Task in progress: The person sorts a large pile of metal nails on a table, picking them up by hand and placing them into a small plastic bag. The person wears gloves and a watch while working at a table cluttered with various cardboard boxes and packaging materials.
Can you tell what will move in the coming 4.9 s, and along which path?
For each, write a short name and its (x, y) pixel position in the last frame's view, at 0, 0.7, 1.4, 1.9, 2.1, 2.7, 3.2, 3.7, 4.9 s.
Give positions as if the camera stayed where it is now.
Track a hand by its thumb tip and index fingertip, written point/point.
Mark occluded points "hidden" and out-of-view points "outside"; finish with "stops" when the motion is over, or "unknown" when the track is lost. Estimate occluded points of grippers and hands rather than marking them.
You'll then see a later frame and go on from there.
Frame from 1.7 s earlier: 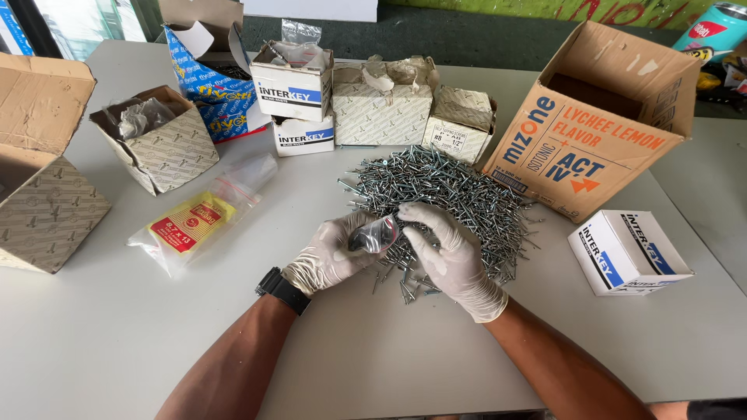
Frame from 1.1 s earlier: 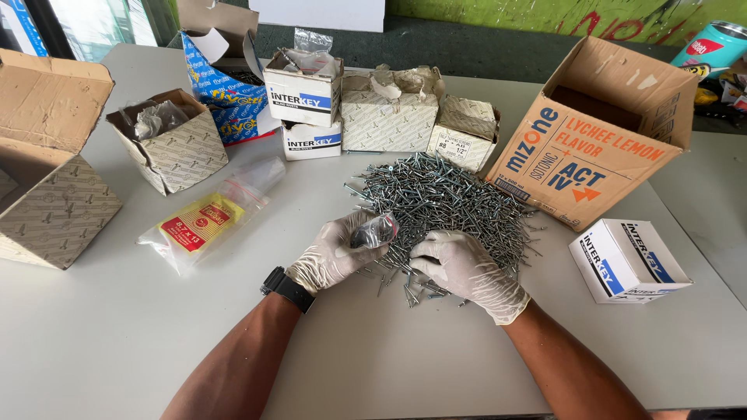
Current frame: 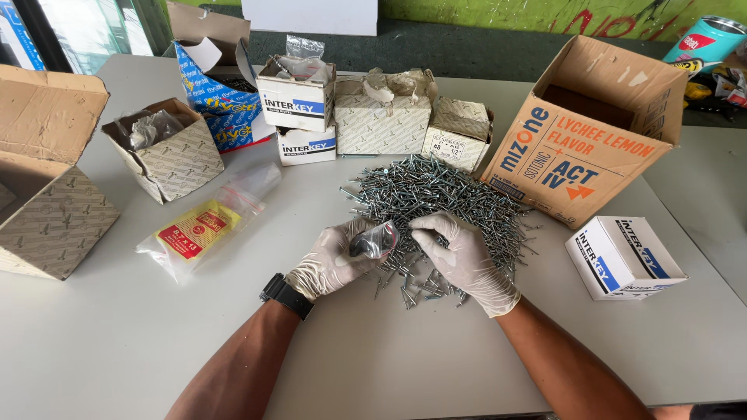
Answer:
small clear plastic zip bag: (373, 241) (354, 218) (374, 238) (361, 220) (348, 215) (356, 223) stops
left hand: (384, 260)/(381, 239) (377, 234)/(375, 218) (392, 255)/(389, 227) (387, 230)/(381, 215) (370, 224)/(363, 206) (383, 232)/(376, 217) (385, 233)/(379, 217) (385, 232)/(379, 218) (379, 230)/(375, 215)
right hand: (416, 231)/(411, 226) (408, 252)/(409, 248) (415, 226)/(415, 222) (421, 230)/(416, 225) (403, 243)/(398, 236) (404, 249)/(402, 244) (404, 233)/(398, 227) (406, 243)/(402, 238) (398, 254)/(388, 249)

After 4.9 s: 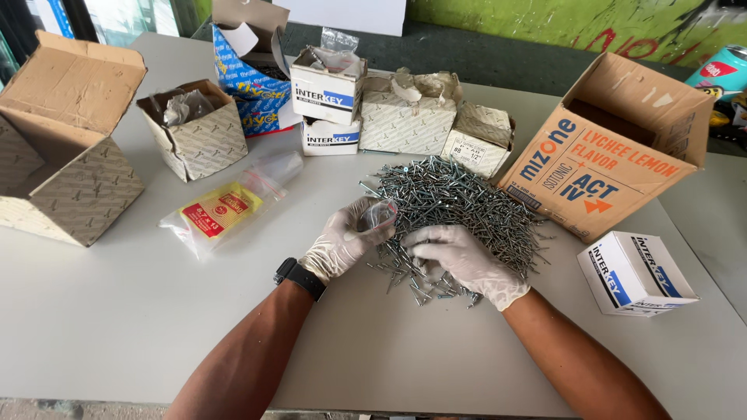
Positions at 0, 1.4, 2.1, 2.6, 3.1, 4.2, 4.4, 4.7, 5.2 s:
small clear plastic zip bag: (376, 217) (378, 217) (376, 217) (379, 214) (355, 203) (365, 210) (367, 212) (382, 229) (383, 227)
left hand: (402, 227)/(397, 211) (396, 231)/(392, 205) (401, 230)/(394, 209) (399, 227)/(392, 205) (388, 220)/(374, 189) (393, 228)/(381, 203) (397, 232)/(386, 209) (407, 247)/(396, 218) (409, 246)/(400, 218)
right hand: (415, 253)/(405, 246) (400, 203)/(384, 193) (394, 201)/(387, 186) (403, 241)/(397, 218) (411, 241)/(407, 238) (397, 250)/(392, 244) (398, 246)/(397, 242) (411, 222)/(404, 215) (421, 212)/(417, 205)

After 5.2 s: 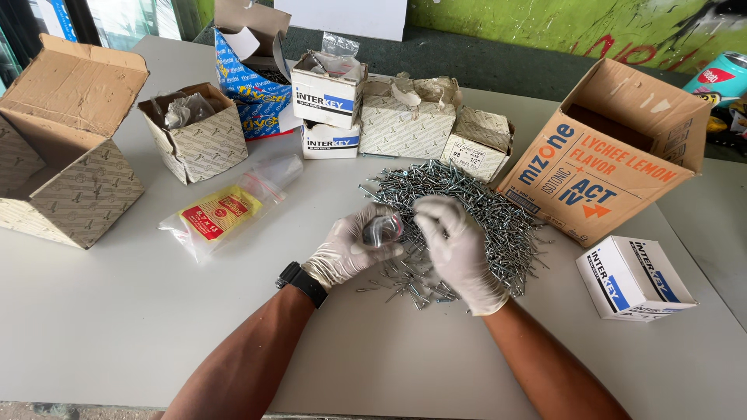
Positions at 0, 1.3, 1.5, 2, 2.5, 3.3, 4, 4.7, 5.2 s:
small clear plastic zip bag: (382, 230) (371, 217) (370, 218) (372, 218) (374, 217) (374, 217) (373, 217) (368, 214) (367, 214)
left hand: (407, 249)/(398, 221) (393, 233)/(387, 214) (395, 231)/(388, 213) (399, 233)/(394, 215) (400, 233)/(393, 215) (399, 233)/(393, 216) (397, 231)/(391, 215) (394, 227)/(389, 210) (391, 225)/(387, 208)
right hand: (419, 215)/(415, 208) (432, 241)/(431, 235) (426, 241)/(426, 238) (441, 223)/(446, 218) (411, 223)/(411, 217) (412, 228)/(413, 226) (450, 201)/(434, 197) (400, 228)/(397, 221) (398, 230)/(394, 223)

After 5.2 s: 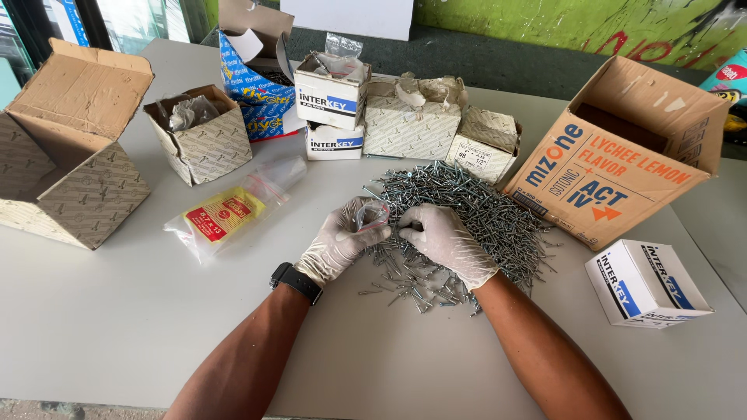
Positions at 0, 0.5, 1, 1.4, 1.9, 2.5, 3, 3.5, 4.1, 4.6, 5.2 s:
small bunch of metal nails: hidden hidden hidden hidden hidden hidden hidden hidden (412, 219) (399, 209) hidden
right hand: (402, 233)/(398, 226) (400, 232)/(396, 228) (405, 222)/(400, 220) (395, 244)/(391, 240) (396, 229)/(393, 228) (388, 227)/(388, 222) (386, 232)/(386, 225) (388, 234)/(385, 226) (400, 228)/(395, 221) (402, 215)/(385, 202) (395, 212)/(381, 198)

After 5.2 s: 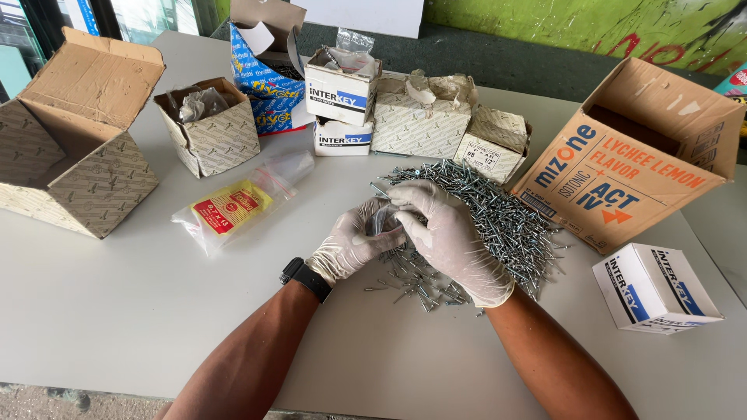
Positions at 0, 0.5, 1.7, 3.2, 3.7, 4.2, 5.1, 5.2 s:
right hand: (402, 209)/(390, 195) (409, 240)/(404, 236) (399, 233)/(400, 228) (408, 225)/(406, 222) (403, 232)/(402, 226) (402, 235)/(401, 232) (408, 204)/(406, 200) (422, 226)/(415, 227)

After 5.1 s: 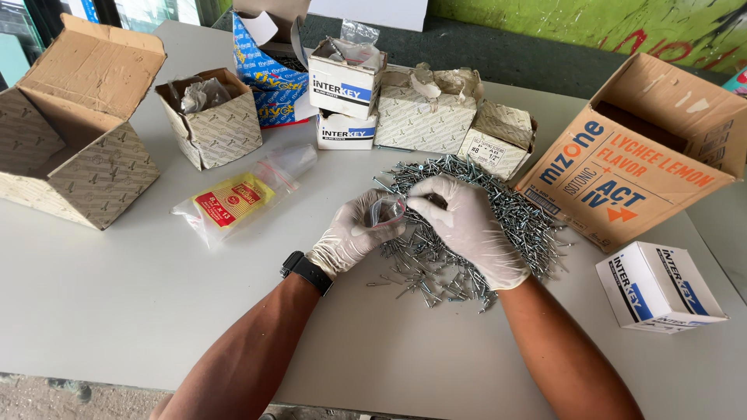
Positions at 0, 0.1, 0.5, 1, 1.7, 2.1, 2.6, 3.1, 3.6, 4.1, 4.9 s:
right hand: (412, 199)/(410, 194) (426, 221)/(418, 222) (419, 241)/(418, 239) (414, 212)/(415, 209) (445, 237)/(443, 235) (433, 244)/(432, 242) (434, 247)/(430, 244) (443, 228)/(436, 227) (432, 222)/(426, 216) (437, 233)/(431, 231) (428, 242)/(425, 242)

